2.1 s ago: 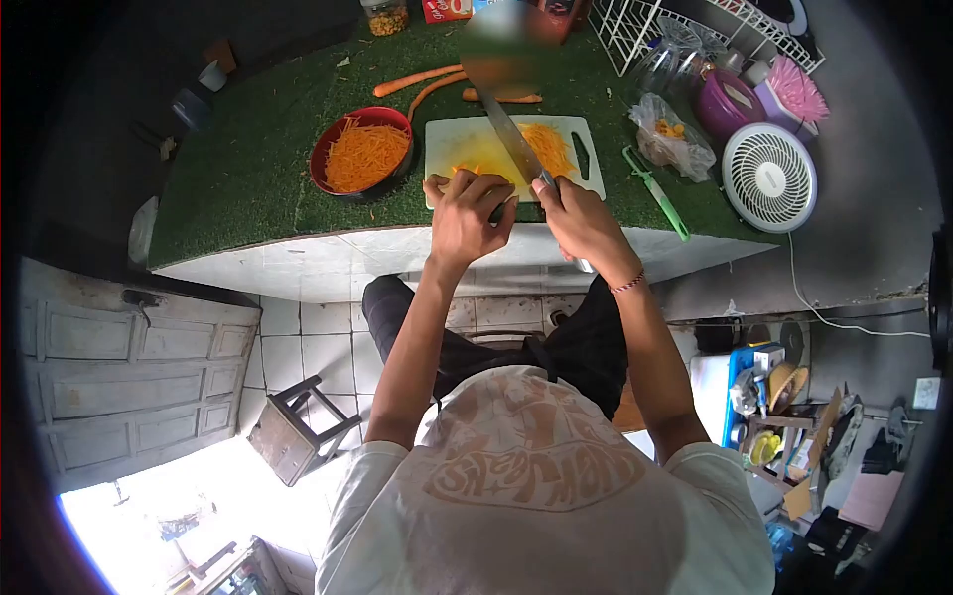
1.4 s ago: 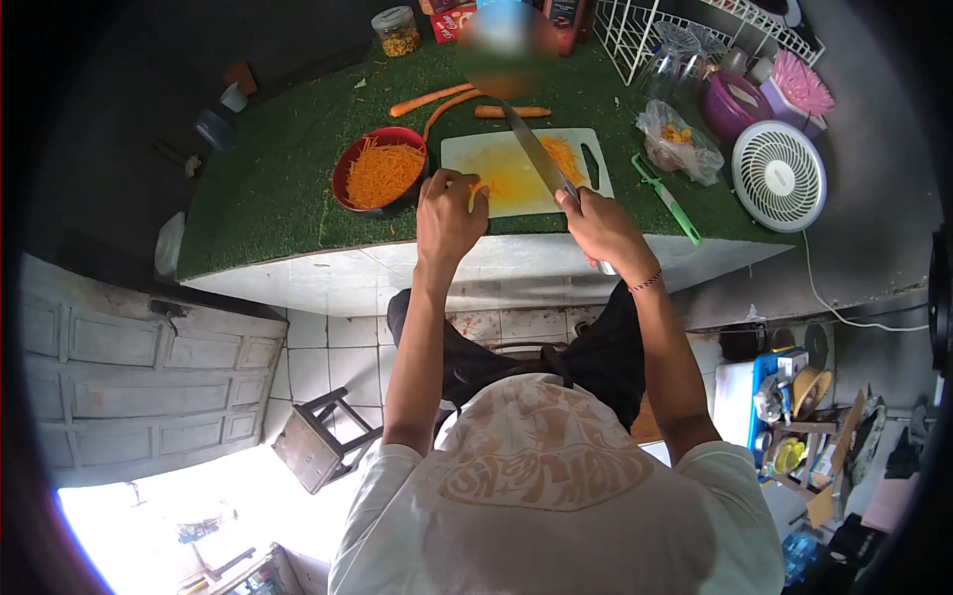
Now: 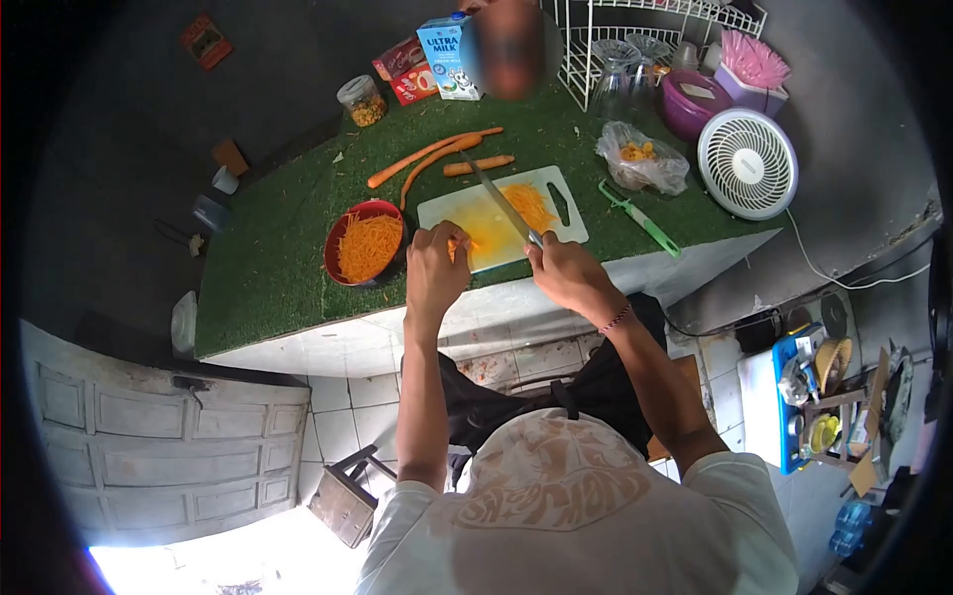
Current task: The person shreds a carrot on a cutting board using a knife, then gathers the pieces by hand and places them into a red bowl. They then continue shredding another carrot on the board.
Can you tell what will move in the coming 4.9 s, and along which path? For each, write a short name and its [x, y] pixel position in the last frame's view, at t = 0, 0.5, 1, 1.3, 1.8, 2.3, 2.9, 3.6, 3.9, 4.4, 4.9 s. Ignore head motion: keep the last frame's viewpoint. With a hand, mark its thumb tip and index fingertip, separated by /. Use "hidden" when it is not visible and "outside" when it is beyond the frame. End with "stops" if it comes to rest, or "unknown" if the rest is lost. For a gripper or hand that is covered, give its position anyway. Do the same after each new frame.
large kitchen knife: [517, 220] [515, 222] [506, 231] [508, 233] [496, 227] [501, 231] [503, 232] [504, 232] [501, 235] [501, 235] [495, 228]
stack of carrot slices: [457, 244] [470, 250] [483, 255] [484, 249] stops
left hand: [463, 245]/[458, 238] [490, 241]/[486, 232] [493, 263]/[492, 246] stops
right hand: [529, 249]/[548, 256] [528, 248]/[549, 250] [519, 262]/[541, 266] [530, 278]/[528, 259] [507, 255]/[533, 260] [510, 259]/[535, 263] [517, 271]/[537, 268] [521, 272]/[533, 262] [518, 274]/[535, 264] [516, 268]/[539, 270] [506, 256]/[526, 253]

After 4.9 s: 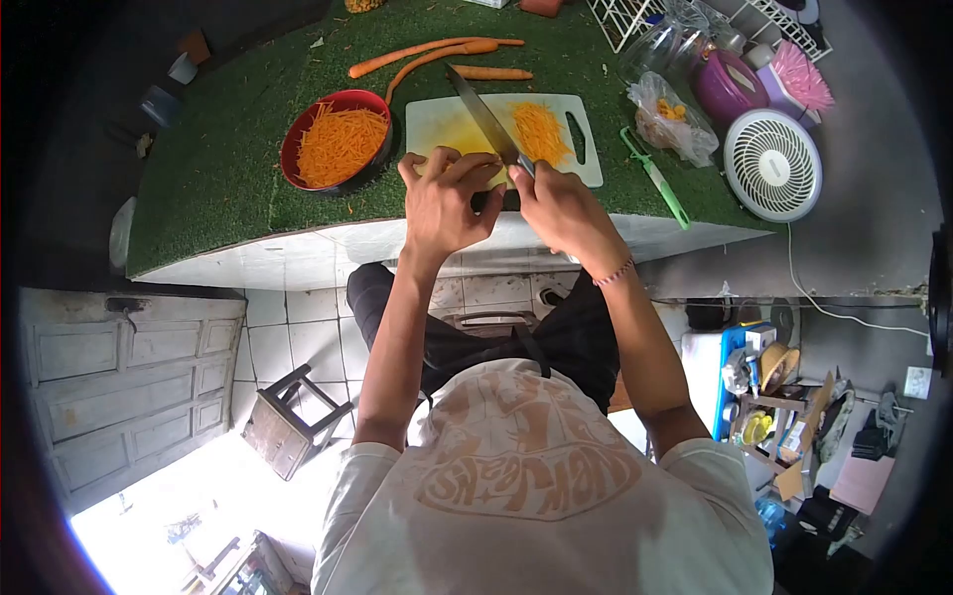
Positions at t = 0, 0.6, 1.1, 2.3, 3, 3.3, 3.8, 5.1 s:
right hand: [512, 183]/[534, 184] [533, 179]/[549, 198] [525, 191]/[545, 193] [533, 204]/[530, 178] [526, 168]/[533, 203] [522, 185]/[535, 196] [517, 179]/[532, 189] [526, 194]/[537, 194]

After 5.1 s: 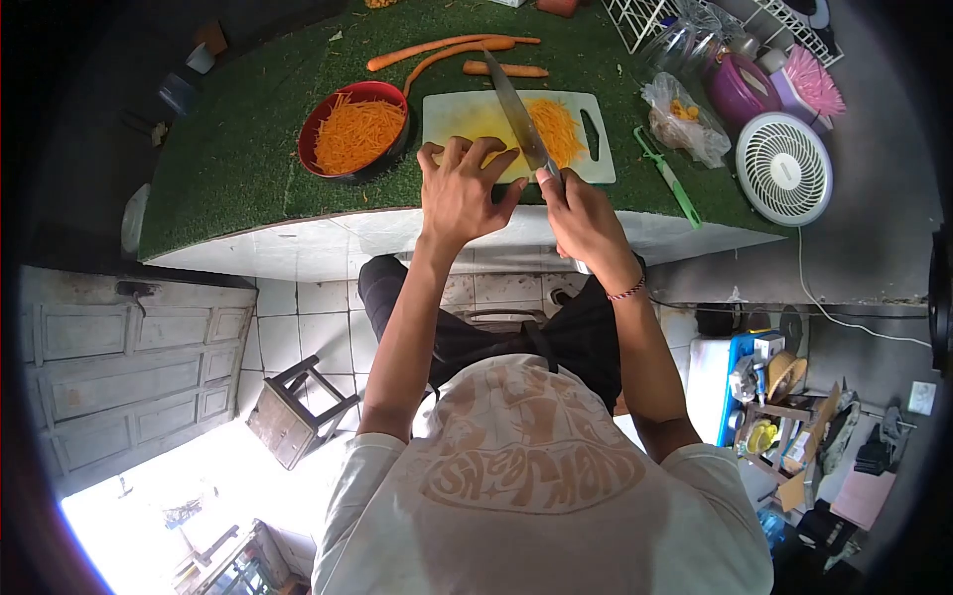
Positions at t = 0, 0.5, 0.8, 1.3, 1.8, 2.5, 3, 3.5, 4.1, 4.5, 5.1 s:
large kitchen knife: [533, 147] [530, 146] [529, 147] [536, 150] [553, 144] [547, 142] [548, 144] [545, 145] [539, 152] [535, 158] [532, 160]
left hand: [516, 182]/[516, 157] [518, 181]/[516, 155] [518, 181]/[516, 157] [516, 182]/[513, 158] [504, 180]/[497, 160] [486, 158]/[478, 153] [491, 160]/[485, 152] [493, 165]/[499, 164] [502, 165]/[510, 152] [508, 178]/[514, 163] [509, 183]/[512, 166]
right hand: [540, 188]/[550, 189] [534, 189]/[548, 192] [529, 190]/[545, 189] [546, 170]/[558, 205] [558, 168]/[565, 205] [554, 178]/[570, 198] [555, 179]/[570, 200] [554, 183]/[570, 198] [549, 178]/[562, 205] [543, 191]/[553, 214] [541, 209]/[553, 205]

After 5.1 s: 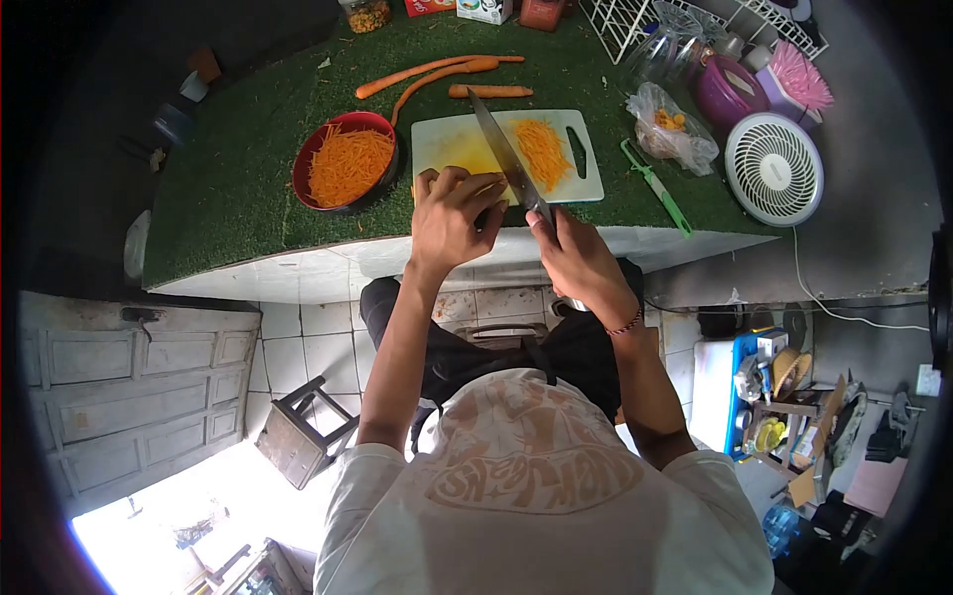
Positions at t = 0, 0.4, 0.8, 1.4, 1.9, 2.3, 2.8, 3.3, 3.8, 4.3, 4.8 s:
large kitchen knife: [520, 181] [509, 167] [516, 176] [516, 173] [506, 170] [512, 169] [504, 167] [521, 175] [517, 169] [534, 161] [529, 164]
stack of carrot slices: [493, 184] [493, 187] [490, 183] [489, 180] [489, 182] [487, 183] [487, 184] [491, 178] [475, 179] [459, 180] [482, 175]
left hand: [499, 207]/[500, 190] [500, 206]/[500, 190] [500, 207]/[501, 188] [500, 207]/[500, 188] [502, 207]/[498, 190] [500, 206]/[500, 190] [501, 207]/[499, 188] [505, 209]/[504, 187] [473, 188]/[475, 177] [453, 181]/[457, 170] [487, 181]/[493, 169]
right hand: [531, 230]/[543, 225] [514, 203]/[538, 208] [518, 230]/[535, 214] [525, 226]/[534, 212] [512, 208]/[540, 221] [526, 219]/[526, 197] [511, 212]/[533, 206] [534, 196]/[545, 230] [530, 196]/[543, 237] [543, 193]/[554, 216] [537, 197]/[550, 212]

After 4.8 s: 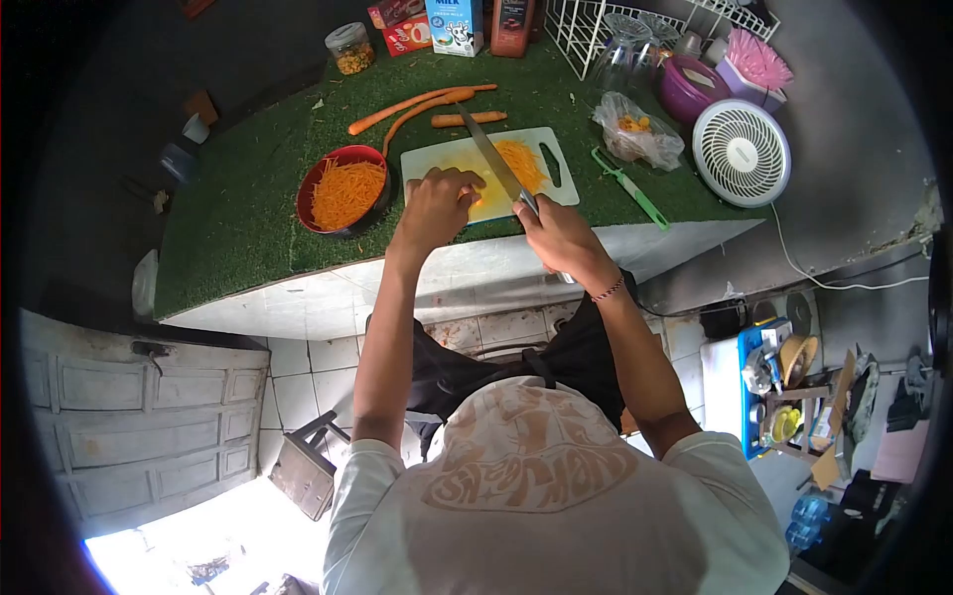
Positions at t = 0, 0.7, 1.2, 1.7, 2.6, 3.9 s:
large kitchen knife: [506, 178] [484, 186] stops
left hand: [471, 199]/[475, 187] [478, 225]/[476, 209] stops
right hand: [516, 207]/[531, 221] [494, 205]/[516, 228] [498, 213]/[522, 225] [500, 215]/[522, 223] [507, 213]/[526, 229] [498, 225]/[506, 212]

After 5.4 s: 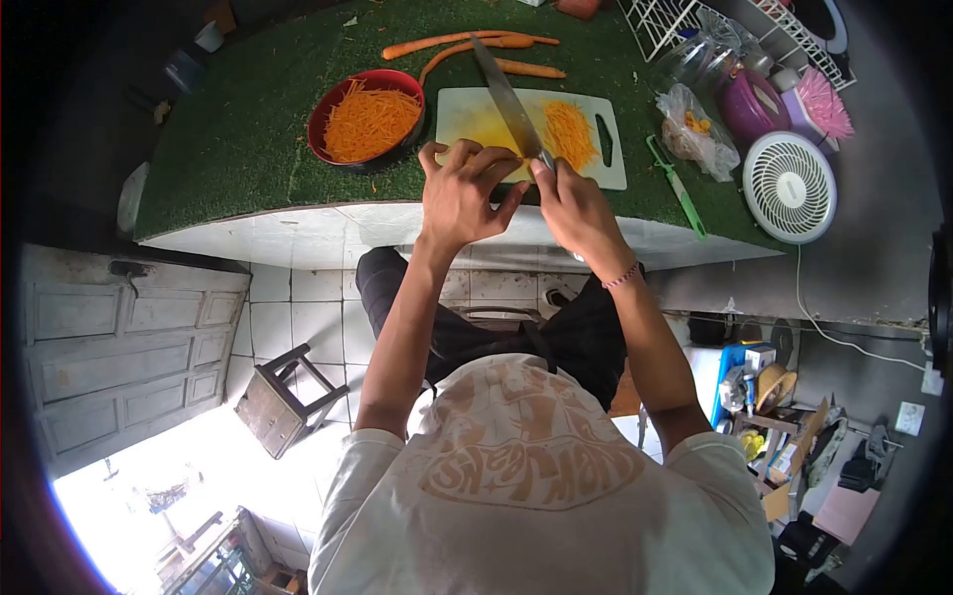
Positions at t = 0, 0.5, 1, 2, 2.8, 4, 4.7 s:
large kitchen knife: [526, 137] [528, 149] [533, 150] [550, 142] [564, 140] [551, 150] [545, 159]
stack of carrot slices: [508, 159] [504, 160] [507, 160] [501, 162] [467, 163] [510, 144] [506, 157]
left hand: [520, 187]/[517, 167] [516, 186]/[517, 167] [517, 184]/[517, 168] [514, 187]/[513, 169] [466, 172]/[461, 161] [516, 146]/[522, 134] [509, 168]/[516, 159]
right hand: [529, 171]/[550, 178] [540, 180]/[563, 197] [549, 204]/[546, 174] [556, 162]/[563, 194] [571, 164]/[577, 201] [561, 174]/[576, 207] [558, 184]/[573, 212]

